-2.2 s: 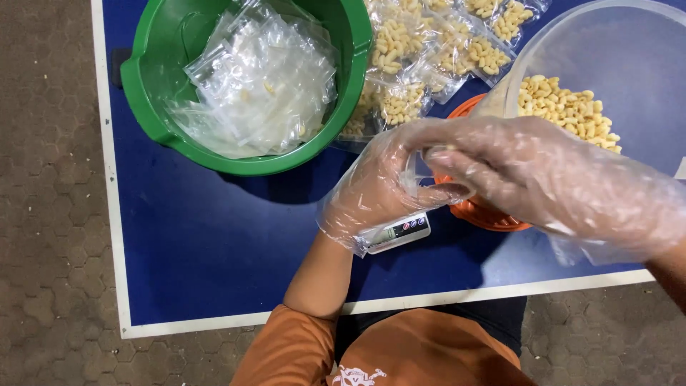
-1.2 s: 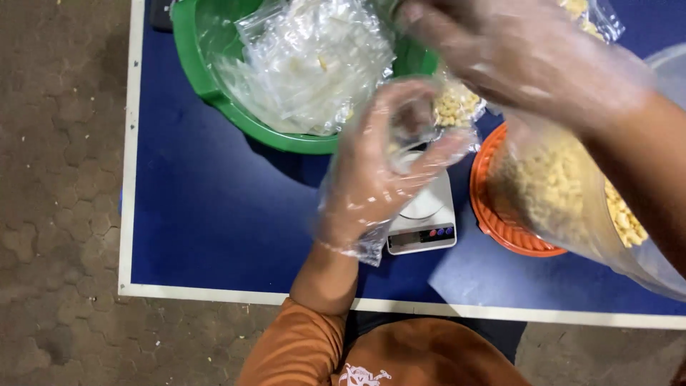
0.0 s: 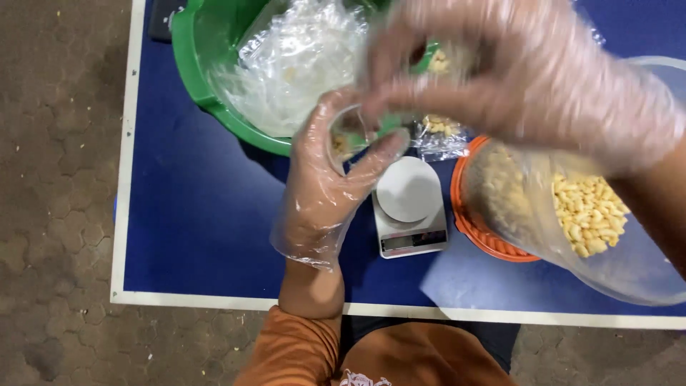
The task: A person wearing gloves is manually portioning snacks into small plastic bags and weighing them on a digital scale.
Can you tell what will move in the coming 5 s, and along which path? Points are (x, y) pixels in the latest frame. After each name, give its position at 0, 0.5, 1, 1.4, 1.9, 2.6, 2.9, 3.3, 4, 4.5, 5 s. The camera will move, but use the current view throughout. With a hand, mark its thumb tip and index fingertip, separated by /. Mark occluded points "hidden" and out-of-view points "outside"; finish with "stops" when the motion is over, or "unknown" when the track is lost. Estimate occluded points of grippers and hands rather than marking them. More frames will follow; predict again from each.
small clear plastic snack bag: (349, 139) (430, 162) (444, 162) (454, 164) (461, 172) (454, 161) (451, 164) stops
left hand: (402, 140)/(384, 100) (478, 176)/(474, 133) (485, 171)/(487, 133) (499, 176)/(497, 141) (505, 181)/(508, 147) (497, 165)/(490, 136) (495, 174)/(497, 129) (494, 180)/(489, 128) (501, 171)/(479, 163) (499, 172)/(488, 157) (495, 173)/(488, 158)
right hand: (368, 133)/(384, 115) (575, 202)/(579, 208) (564, 196)/(558, 132) (588, 153)/(596, 167) (638, 121)/(636, 107) (493, 159)/(475, 122) (489, 155)/(475, 123) (475, 165)/(456, 133) unknown

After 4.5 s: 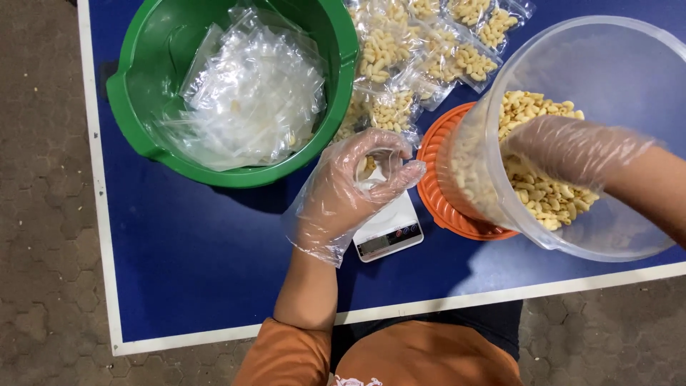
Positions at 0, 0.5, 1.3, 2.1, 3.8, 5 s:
small clear plastic snack bag: (373, 168) (372, 169) (372, 172) (375, 179) (255, 194) (366, 217)
left hand: (420, 169)/(407, 157) (418, 171)/(408, 158) (416, 172)/(406, 134) (416, 179)/(406, 143) (302, 184)/(281, 161) (413, 248)/(408, 180)
right hand: (569, 149)/(561, 158) (522, 81)/(517, 68) (396, 160)/(368, 141) (428, 158)/(366, 141) (494, 201)/(477, 194) (395, 225)/(387, 220)

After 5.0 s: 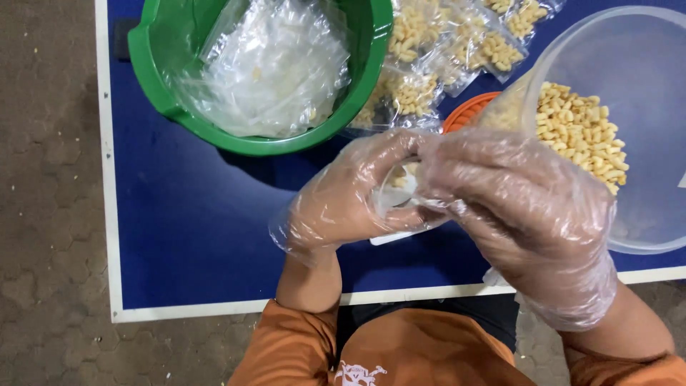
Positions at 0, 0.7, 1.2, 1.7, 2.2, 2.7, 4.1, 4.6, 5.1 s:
small clear plastic snack bag: (401, 182) (430, 182) (424, 173) (422, 161) (418, 145) (435, 143) (428, 150) (411, 139) (409, 137)
left hand: (446, 216)/(449, 145) (465, 191)/(471, 160) (462, 177)/(465, 152) (456, 167)/(456, 138) (450, 147)/(446, 126) (480, 140)/(473, 123) (461, 151)/(454, 124) (452, 137)/(449, 113) (445, 137)/(444, 113)
right hand: (442, 183)/(434, 178) (523, 201)/(487, 195) (524, 145)/(516, 136) (548, 102)/(541, 109) (578, 60)/(567, 55) (487, 133)/(443, 95) (518, 135)/(449, 81) (570, 75)/(560, 67) (567, 146)/(557, 135)

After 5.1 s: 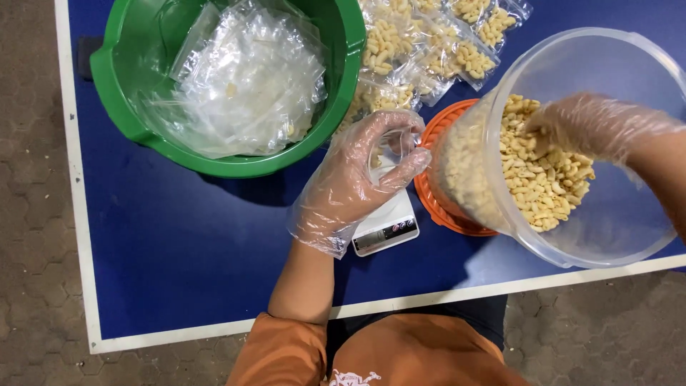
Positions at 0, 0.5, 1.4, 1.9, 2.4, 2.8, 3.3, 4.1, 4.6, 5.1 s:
small clear plastic snack bag: (388, 155) (382, 153) (393, 164) (390, 158) (388, 160) (391, 162) (394, 171) (399, 177) (409, 173) (386, 159)
left hand: (424, 155)/(422, 131) (418, 152)/(417, 127) (435, 167)/(431, 140) (428, 161)/(427, 133) (425, 161)/(424, 135) (427, 162)/(424, 138) (425, 171)/(429, 132) (433, 179)/(433, 133) (449, 180)/(444, 141) (426, 162)/(425, 131)
right hand: (544, 150)/(534, 139) (556, 118)/(557, 116) (451, 150)/(411, 75) (515, 166)/(508, 161) (511, 157)/(511, 160) (514, 107)/(495, 89) (437, 166)/(404, 155) (430, 168)/(386, 157) (450, 153)/(415, 86) (520, 175)/(516, 159)

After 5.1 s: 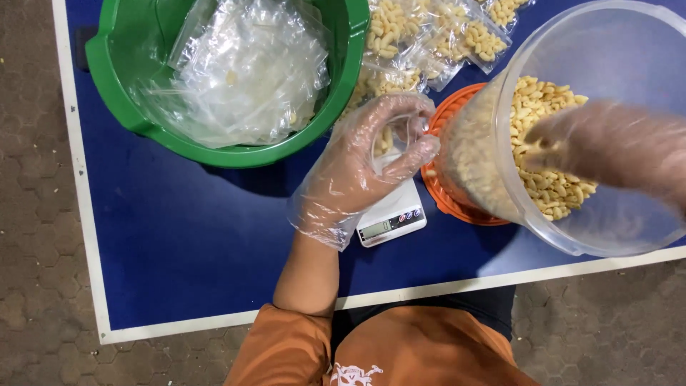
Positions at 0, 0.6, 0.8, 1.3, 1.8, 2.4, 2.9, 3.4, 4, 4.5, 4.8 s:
small clear plastic snack bag: (391, 143) (411, 167) (419, 180) (449, 270) (406, 301) (312, 250) (323, 218) (335, 209) (330, 229) (337, 259) (411, 284)
left hand: (433, 145)/(432, 111) (458, 170)/(459, 140) (465, 188)/(467, 157) (487, 280)/(487, 234) (446, 307)/(441, 263) (325, 226)/(317, 222) (343, 200)/(337, 192) (360, 200)/(359, 191) (346, 212)/(346, 208) (359, 236)/(352, 234) (440, 271)/(432, 257)
right hand: (533, 160)/(528, 143) (544, 157)/(536, 152) (563, 162)/(548, 132) (485, 300)/(476, 280) (445, 346)/(406, 314) (427, 237)/(420, 214) (387, 149)/(388, 147) (400, 159)/(400, 161) (417, 173)/(410, 182) (413, 237)/(416, 232) (435, 319)/(434, 309)

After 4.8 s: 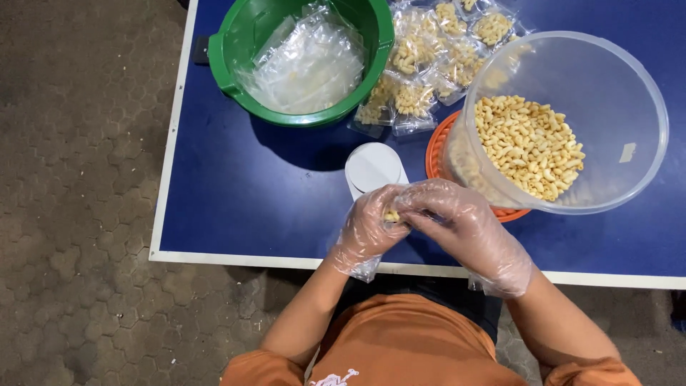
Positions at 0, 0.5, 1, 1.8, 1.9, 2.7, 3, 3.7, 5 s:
small clear plastic snack bag: (391, 216) (368, 194) (390, 190) (435, 186) (437, 182) (368, 183) (381, 173) (374, 164) (374, 164)
left hand: (415, 208)/(410, 196) (392, 192)/(383, 181) (414, 189)/(413, 177) (466, 190)/(459, 164) (469, 186)/(462, 163) (367, 176)/(358, 138) (356, 180)/(345, 151) (338, 184)/(318, 164) (345, 176)/(339, 172)
right hand: (398, 217)/(398, 210) (522, 170)/(514, 158) (530, 146)/(522, 137) (476, 183)/(441, 141) (483, 173)/(444, 141) (389, 199)/(400, 164) (395, 189)/(412, 160) (426, 161)/(414, 135) (417, 160)/(406, 146)

